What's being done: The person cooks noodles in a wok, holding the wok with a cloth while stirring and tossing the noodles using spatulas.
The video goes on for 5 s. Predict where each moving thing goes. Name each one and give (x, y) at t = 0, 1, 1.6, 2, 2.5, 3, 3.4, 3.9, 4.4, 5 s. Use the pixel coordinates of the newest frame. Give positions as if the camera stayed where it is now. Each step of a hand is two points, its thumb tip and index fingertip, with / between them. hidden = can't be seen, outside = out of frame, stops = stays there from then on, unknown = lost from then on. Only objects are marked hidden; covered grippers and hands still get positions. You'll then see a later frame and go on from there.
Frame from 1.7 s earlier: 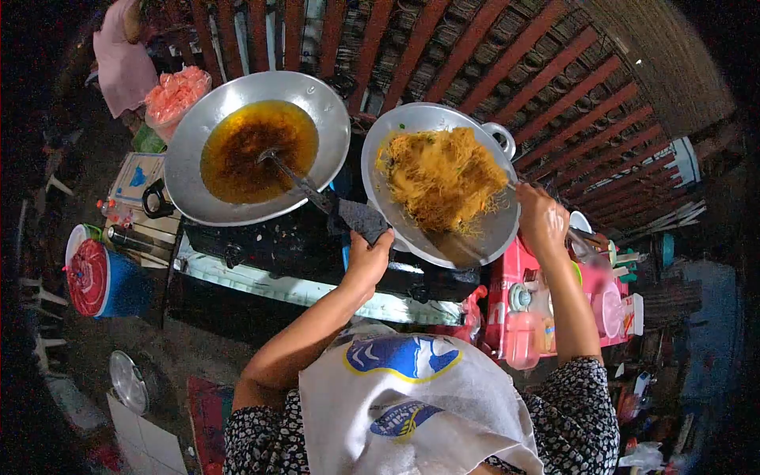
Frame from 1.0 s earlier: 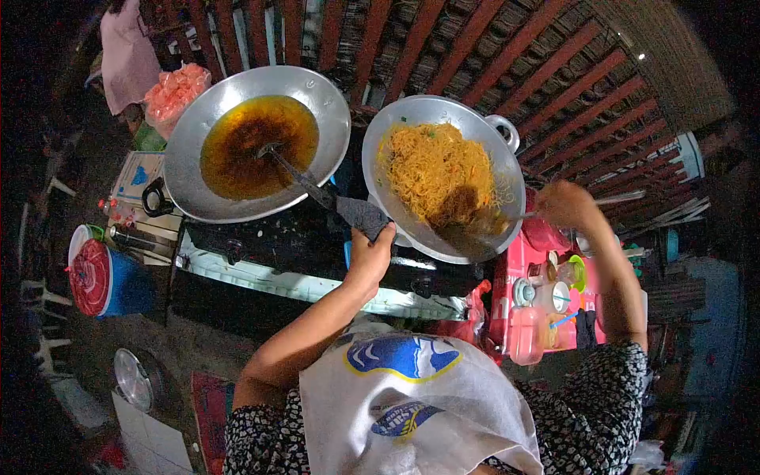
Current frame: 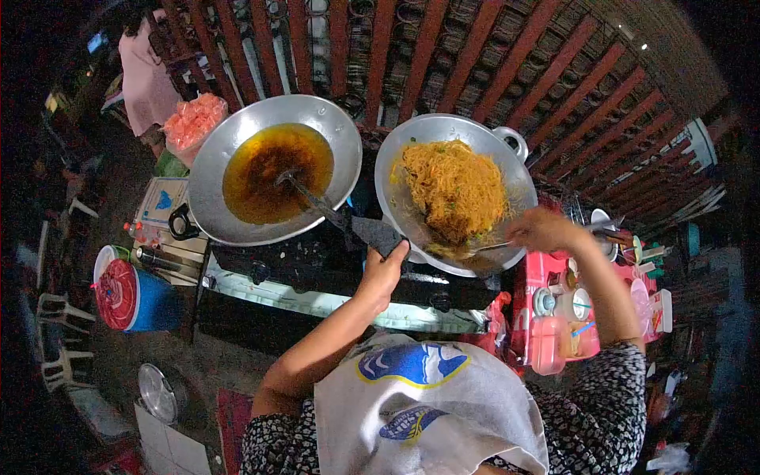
long-handled steel spatula: (517, 242) (480, 218) (536, 205) (487, 218) (544, 207) (566, 202) (507, 209) (538, 206) (540, 182) (561, 168)
right hand: (511, 238)/(506, 231) (477, 219)/(475, 212) (540, 205)/(542, 203) (476, 214)/(479, 213) (533, 205)/(531, 200) (558, 198)/(557, 198) (495, 206)/(494, 202) (522, 206)/(519, 197) (545, 187)/(540, 178) (556, 168)/(556, 168)

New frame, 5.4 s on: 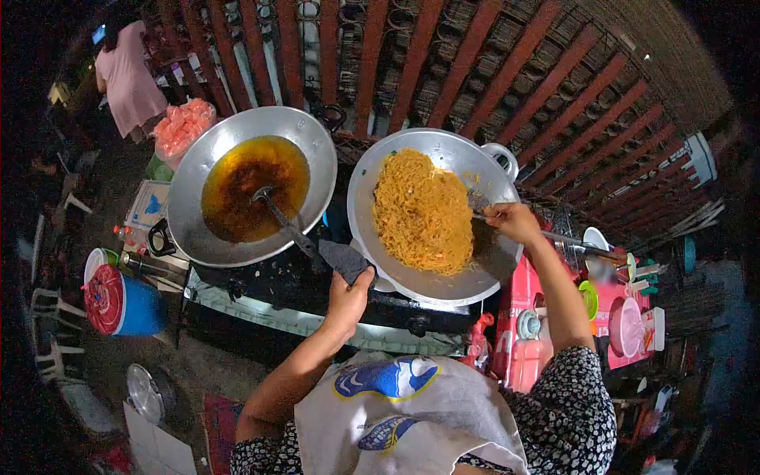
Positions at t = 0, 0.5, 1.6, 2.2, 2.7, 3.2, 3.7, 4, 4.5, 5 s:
long-handled steel spatula: (519, 229) (545, 210) (526, 174) (497, 194) (534, 162) (464, 190) (524, 165) (539, 187) (487, 160) (513, 165)
right hand: (491, 223)/(491, 217) (534, 212)/(534, 206) (517, 177)/(515, 170) (481, 198)/(481, 196) (528, 167)/(527, 161) (460, 190)/(457, 190) (515, 167)/(517, 163) (537, 184)/(540, 186) (477, 160)/(476, 157) (516, 171)/(511, 165)

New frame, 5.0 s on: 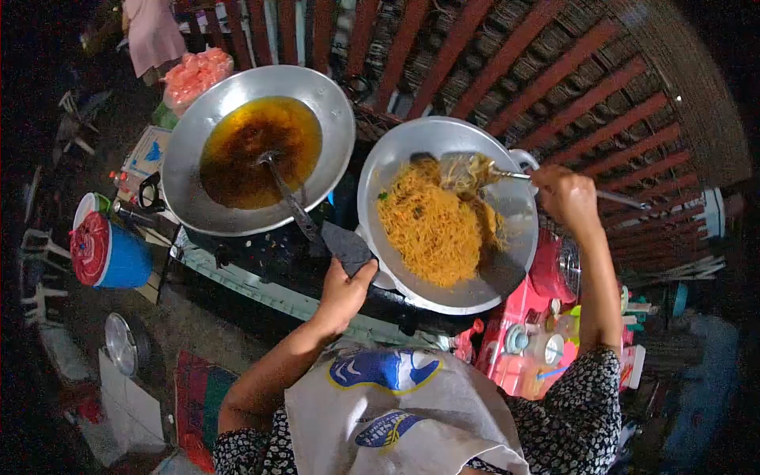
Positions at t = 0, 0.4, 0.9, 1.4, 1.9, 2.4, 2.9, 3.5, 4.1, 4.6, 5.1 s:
long-handled steel spatula: (544, 180) (513, 219) (553, 202) (561, 236) (529, 242) (551, 220) (487, 261) (538, 244) (549, 218) (517, 247) (547, 241)
yellow fried noodles: (436, 222) (434, 221) (439, 216) (435, 217) (433, 212) (438, 214) (433, 208) (447, 206) (437, 212) (436, 209) (443, 211)
right hand: (546, 188)/(541, 180) (506, 214)/(509, 210) (540, 202)/(540, 195) (542, 234)/(546, 229) (500, 227)/(503, 225) (541, 219)/(545, 214) (467, 251)/(472, 249) (527, 237)/(531, 233) (542, 219)/(544, 213) (494, 236)/(498, 231) (527, 236)/(531, 233)

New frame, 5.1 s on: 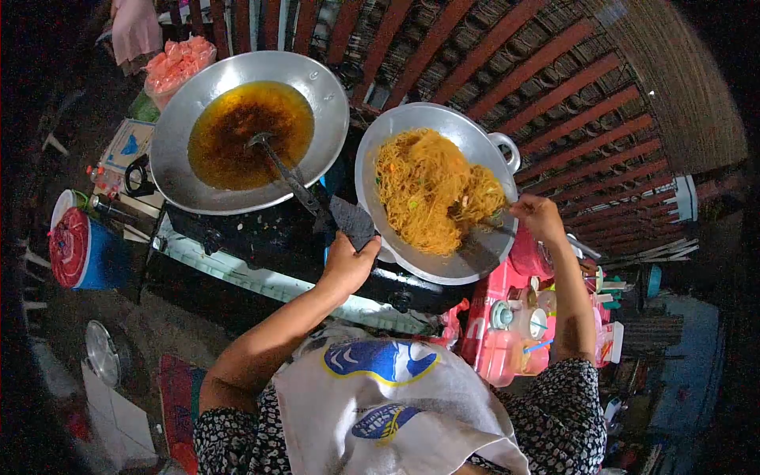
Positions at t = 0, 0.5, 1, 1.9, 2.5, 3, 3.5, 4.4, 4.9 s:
long-handled steel spatula: (531, 215) (541, 191) (473, 243) (526, 207) (536, 209) (441, 212) (536, 240) (546, 226) (485, 237)
right hand: (513, 211)/(516, 208) (538, 190)/(540, 188) (458, 233)/(462, 231) (520, 209)/(519, 204) (536, 208)/(533, 201) (440, 220)/(438, 210) (533, 242)/(528, 234) (539, 226)/(537, 221) (474, 231)/(473, 224)

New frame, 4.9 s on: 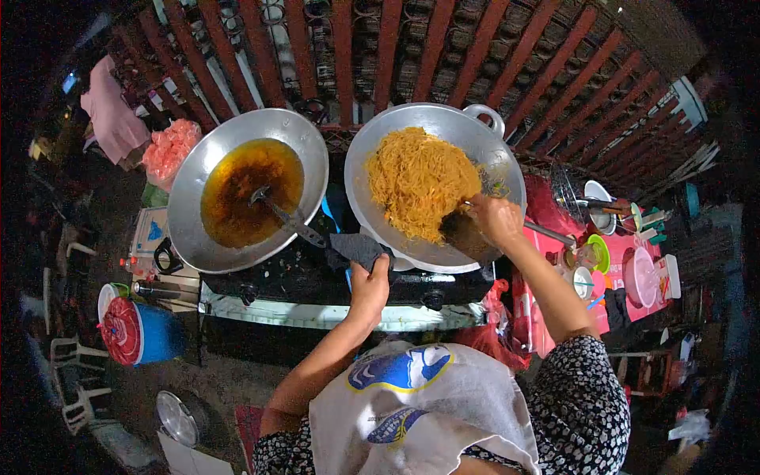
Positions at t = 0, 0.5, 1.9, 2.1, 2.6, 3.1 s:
long-handled steel spatula: (493, 215) (529, 183) (546, 168) (546, 142) (497, 162) (538, 142)
right hand: (480, 212)/(477, 205) (522, 185)/(513, 179) (536, 167)/(535, 163) (536, 143)/(536, 143) (483, 169)/(482, 165) (529, 148)/(525, 140)

